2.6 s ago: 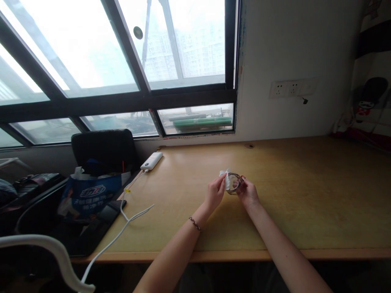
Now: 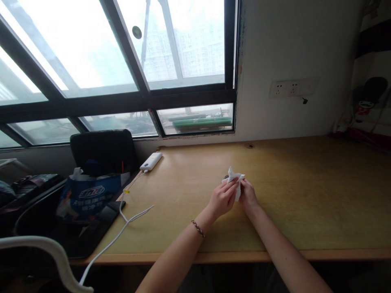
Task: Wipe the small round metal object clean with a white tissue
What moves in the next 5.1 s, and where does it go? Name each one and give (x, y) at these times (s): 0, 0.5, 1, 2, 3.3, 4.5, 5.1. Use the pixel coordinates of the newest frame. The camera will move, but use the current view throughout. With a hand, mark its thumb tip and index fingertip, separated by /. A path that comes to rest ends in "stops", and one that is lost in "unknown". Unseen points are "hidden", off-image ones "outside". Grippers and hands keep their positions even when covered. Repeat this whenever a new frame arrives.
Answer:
small round metal dish: (234, 181) (239, 178) (239, 177) (238, 179) (221, 176) (237, 175) (237, 174)
white tissue: (235, 179) (236, 182) (235, 180) (230, 188) (212, 176) (227, 177) (227, 179)
left hand: (235, 194)/(243, 185) (235, 198)/(242, 193) (235, 196)/(243, 187) (226, 181)/(233, 182) (228, 182)/(224, 173) (237, 192)/(228, 175) (232, 187)/(231, 175)
right hand: (238, 180)/(238, 179) (248, 177)/(249, 176) (247, 177)/(247, 176) (247, 174)/(249, 175) (231, 183)/(228, 177) (244, 173)/(242, 171) (244, 174)/(241, 170)

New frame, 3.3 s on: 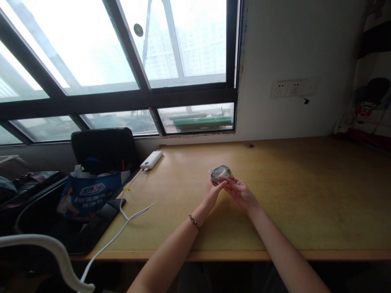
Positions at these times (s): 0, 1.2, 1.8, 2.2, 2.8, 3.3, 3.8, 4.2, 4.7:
small round metal dish: (221, 175) (237, 174) (238, 174) (225, 178) (236, 175) (239, 173) (237, 172) (235, 176) (232, 178)
white tissue: (213, 175) (228, 176) (227, 179) (226, 177) (223, 174) (227, 177) (226, 174) stops
left hand: (228, 181)/(225, 172) (237, 191)/(229, 174) (233, 187)/(231, 174) (234, 187)/(228, 175) (229, 183)/(227, 172) (245, 202)/(231, 176) (245, 202)/(233, 175) (240, 197)/(230, 173) (234, 190)/(229, 171)
right hand: (232, 182)/(228, 176) (244, 173)/(242, 170) (244, 173)/(242, 170) (237, 176)/(228, 174) (243, 174)/(238, 170) (247, 172)/(241, 170) (246, 174)/(244, 173) (240, 176)/(236, 176) (233, 181)/(232, 185)

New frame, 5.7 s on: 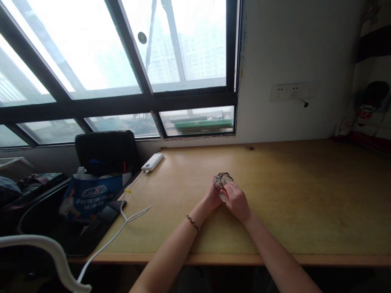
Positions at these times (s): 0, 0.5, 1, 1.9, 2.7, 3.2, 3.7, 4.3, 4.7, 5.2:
small round metal dish: (224, 181) (229, 181) (261, 165) (273, 164) stops
white tissue: (222, 193) (221, 194) (222, 188) (224, 187) (232, 186) (228, 182) (231, 182) (233, 183) (235, 190) (234, 181)
left hand: (216, 177)/(227, 182) (219, 178)/(224, 185) (219, 176)/(223, 183) (220, 176)/(223, 181) (224, 179)/(228, 182) (221, 179)/(223, 179) (224, 181)/(226, 180) (222, 179)/(226, 180) (227, 184)/(230, 184) (224, 181)/(224, 179)
right hand: (223, 192)/(222, 192) (224, 190)/(224, 187) (256, 171)/(256, 171) (271, 167)/(271, 165) (241, 178)/(241, 180) (237, 182)/(236, 183) (239, 179)/(240, 183) (243, 176)/(242, 178) (243, 175)/(240, 177) (240, 182)/(239, 179)

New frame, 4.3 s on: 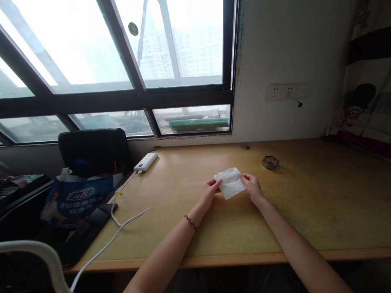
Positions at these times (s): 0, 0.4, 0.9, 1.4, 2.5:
left hand: (219, 179)/(223, 180) (224, 184)/(227, 183) (221, 181)/(221, 179) (219, 183)/(220, 182) (227, 185)/(229, 186)
right hand: (240, 175)/(238, 177) (240, 175)/(237, 176) (237, 182)/(236, 179) (241, 180)/(239, 179) (243, 172)/(240, 168)

